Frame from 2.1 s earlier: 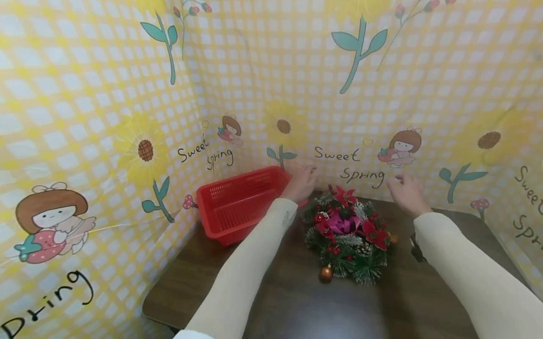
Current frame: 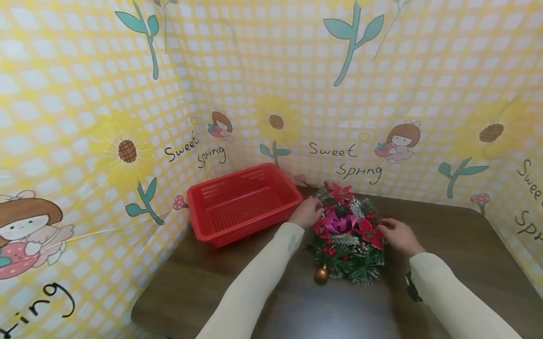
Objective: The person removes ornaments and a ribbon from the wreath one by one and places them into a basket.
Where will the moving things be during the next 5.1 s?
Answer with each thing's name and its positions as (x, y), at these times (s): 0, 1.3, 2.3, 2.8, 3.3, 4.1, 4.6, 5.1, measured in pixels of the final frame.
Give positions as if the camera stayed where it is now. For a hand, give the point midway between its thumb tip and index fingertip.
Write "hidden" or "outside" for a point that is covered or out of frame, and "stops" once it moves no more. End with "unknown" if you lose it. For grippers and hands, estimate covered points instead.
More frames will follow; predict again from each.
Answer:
red ball ornament: hidden hidden (317, 216) (274, 201) (246, 212) hidden hidden hidden
left hand: (314, 209) (318, 207) (311, 193) (265, 181) (236, 196) (262, 212) (303, 247) (301, 230)
right hand: (369, 223) (367, 227) (368, 226) (368, 227) (368, 227) (368, 219) (365, 222) (372, 237)

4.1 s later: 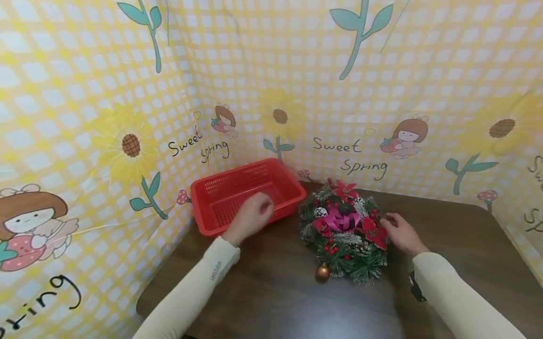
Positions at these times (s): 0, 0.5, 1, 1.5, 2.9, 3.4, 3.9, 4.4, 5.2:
gold ball ornament: (322, 273) (322, 273) (322, 273) hidden hidden hidden hidden (302, 234) (290, 195)
left hand: (266, 208) (307, 243) (305, 226) (304, 219) (300, 229) (301, 229) (299, 223) (300, 224) (277, 184)
right hand: (373, 216) (369, 219) (377, 233) (372, 246) (384, 230) stops

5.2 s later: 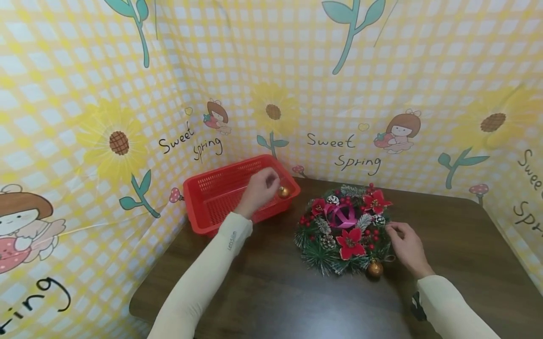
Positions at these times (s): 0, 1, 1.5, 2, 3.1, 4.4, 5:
gold ball ornament: (283, 192) (256, 200) hidden hidden hidden hidden hidden
gold ball ornament: (375, 269) (375, 269) (375, 269) (375, 269) (375, 269) (375, 269) (311, 237)
left hand: (271, 181) (245, 187) (265, 203) (309, 252) (302, 244) (303, 218) (310, 225)
right hand: (377, 224) (377, 225) (384, 214) (375, 216) (389, 211) (386, 224) (386, 224)

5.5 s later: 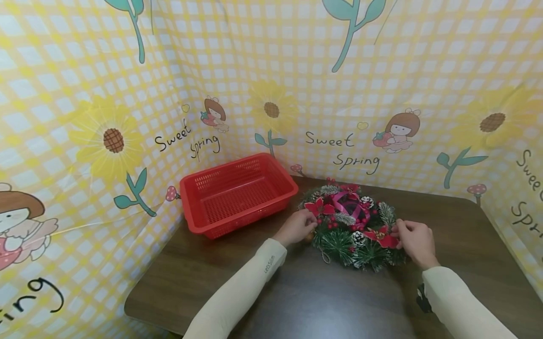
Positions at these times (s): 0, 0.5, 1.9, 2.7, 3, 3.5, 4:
gold ball ornament: (311, 235) (313, 233) (260, 197) (265, 188) stops
left hand: (308, 224) (309, 220) (252, 188) (289, 215) (309, 239) (301, 225) (315, 238)

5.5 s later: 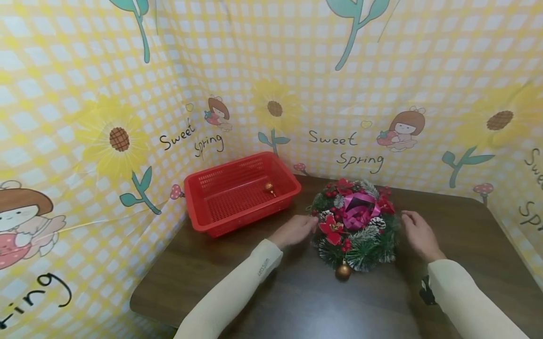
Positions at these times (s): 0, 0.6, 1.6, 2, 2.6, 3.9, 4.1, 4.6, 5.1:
gold ball ornament: (343, 272) (343, 272) (343, 272) (343, 272) (315, 248) (314, 239) (315, 238) (313, 246) (313, 246)
right hand: (390, 213) (381, 221) (376, 232) stops

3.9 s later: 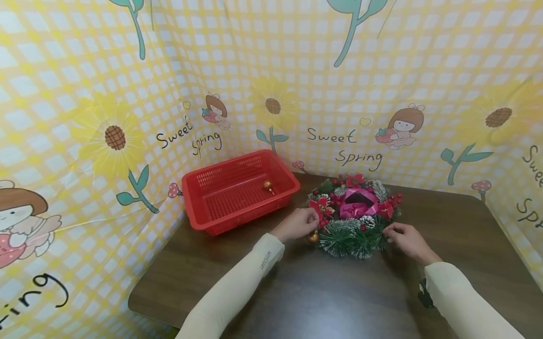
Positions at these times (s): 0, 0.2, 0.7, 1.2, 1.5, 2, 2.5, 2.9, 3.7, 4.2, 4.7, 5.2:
left hand: (309, 223) (309, 223) (309, 225) (312, 229) (311, 228) (310, 223) (313, 223) (312, 226) (312, 228) (318, 228) (318, 227) (318, 215)

